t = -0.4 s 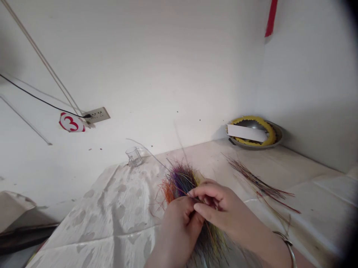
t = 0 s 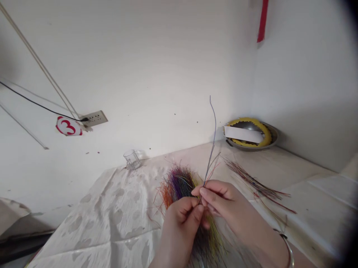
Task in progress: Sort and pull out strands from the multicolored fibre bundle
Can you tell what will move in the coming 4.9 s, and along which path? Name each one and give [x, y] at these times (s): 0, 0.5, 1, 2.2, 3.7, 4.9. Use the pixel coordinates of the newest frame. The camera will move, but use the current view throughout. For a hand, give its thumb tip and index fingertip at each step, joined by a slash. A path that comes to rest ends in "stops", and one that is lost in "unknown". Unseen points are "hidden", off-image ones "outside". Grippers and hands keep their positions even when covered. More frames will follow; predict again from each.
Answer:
small bunch of colored strands: [206, 175] [223, 170] [234, 165] [207, 177] [198, 175] [154, 167]
left hand: [205, 204]/[209, 220] [209, 207]/[218, 212] [212, 207]/[222, 218] [203, 202]/[201, 214] [198, 200]/[199, 209] [164, 189]/[166, 187]
right hand: [197, 190]/[191, 198] [219, 170]/[214, 180] [231, 163]/[229, 171] [200, 195]/[204, 203] [199, 192]/[200, 203] [199, 204]/[200, 201]

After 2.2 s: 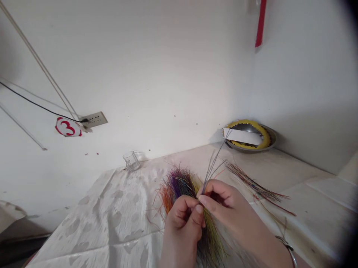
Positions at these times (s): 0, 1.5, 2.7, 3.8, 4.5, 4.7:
small bunch of colored strands: [206, 179] [198, 177] [154, 169] [160, 169] [160, 168] [152, 167]
left hand: [202, 204]/[201, 216] [197, 202]/[198, 211] [164, 191]/[166, 189] [168, 191]/[171, 189] [168, 192]/[171, 189] [162, 190]/[164, 189]
right hand: [199, 197]/[203, 205] [198, 194]/[200, 205] [199, 206]/[200, 203] [195, 208]/[194, 210] [192, 209]/[195, 209] [196, 199]/[199, 199]

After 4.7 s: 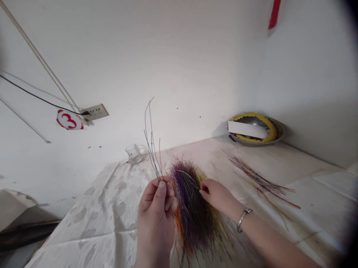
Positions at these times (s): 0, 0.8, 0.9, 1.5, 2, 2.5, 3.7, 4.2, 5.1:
small bunch of colored strands: [156, 159] [152, 159] [153, 159] [155, 160] [168, 161] [177, 162] [141, 159] [135, 165] [175, 211]
single orange strand: hidden hidden [189, 196] [189, 190] [205, 181] [191, 201] [199, 235] [231, 246] hidden
left hand: [166, 182]/[168, 181] [162, 183]/[165, 182] [163, 183]/[166, 181] [165, 182]/[168, 181] [173, 182]/[179, 180] [185, 186]/[188, 180] [160, 180]/[160, 185] [152, 187]/[157, 191] [181, 230]/[187, 234]
right hand: [199, 191]/[202, 191] [194, 205]/[197, 205] [197, 203]/[199, 203] [200, 196]/[203, 200] [214, 176]/[219, 185] [196, 202]/[199, 212] [226, 246]/[229, 263] outside [198, 203]/[201, 206]

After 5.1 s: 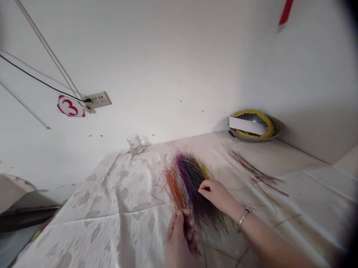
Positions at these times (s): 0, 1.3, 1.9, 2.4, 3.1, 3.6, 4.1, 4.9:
small bunch of colored strands: [178, 194] [188, 204] [204, 201] [208, 204] [238, 196] [245, 199] [234, 205] [227, 204]
single dark green strand: [197, 189] [214, 185] [205, 197] hidden hidden hidden hidden hidden
left hand: [184, 209]/[189, 213] [193, 223]/[198, 232] [206, 232]/[211, 238] [211, 236]/[215, 248] [212, 234]/[220, 242] [192, 224]/[211, 222] [186, 227]/[202, 226] [182, 228]/[199, 220]
right hand: [198, 189]/[200, 192] [200, 227]/[202, 231] [207, 220]/[208, 229] [204, 223]/[202, 228] [236, 191]/[231, 200] [225, 216]/[219, 224] [213, 230]/[205, 238] [207, 233]/[207, 252]

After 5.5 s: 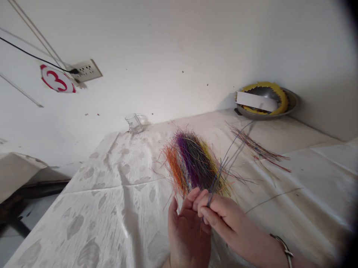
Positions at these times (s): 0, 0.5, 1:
small bunch of colored strands: [220, 176] [222, 172] [228, 170]
left hand: [178, 198]/[196, 192] [192, 200]/[202, 203] [209, 210]/[213, 225]
right hand: [201, 207]/[203, 224] [201, 206]/[203, 221] [210, 191]/[208, 209]

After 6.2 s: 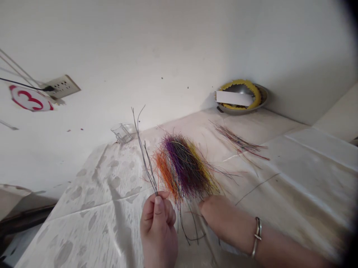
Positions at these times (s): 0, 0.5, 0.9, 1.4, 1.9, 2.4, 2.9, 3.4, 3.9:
small bunch of colored strands: [149, 171] [201, 170] [197, 171] [188, 172] [186, 169] [215, 179] [195, 183] [213, 178] [217, 181]
single orange strand: hidden [201, 198] [195, 206] [193, 204] [192, 190] [195, 202] [197, 195] [197, 210] [197, 207]
left hand: [159, 196]/[166, 195] [192, 209]/[199, 216] [192, 207]/[197, 215] [186, 207]/[190, 197] [182, 204]/[186, 196] [199, 207]/[207, 210] [189, 202]/[196, 210] [192, 214]/[203, 224] [193, 211]/[199, 228]
right hand: [208, 211]/[205, 218] [198, 202]/[197, 206] [198, 205]/[196, 212] [200, 205]/[203, 215] [202, 207]/[204, 217] [206, 207]/[200, 219] [214, 238]/[217, 252] [200, 204]/[197, 219] [200, 202]/[196, 212]

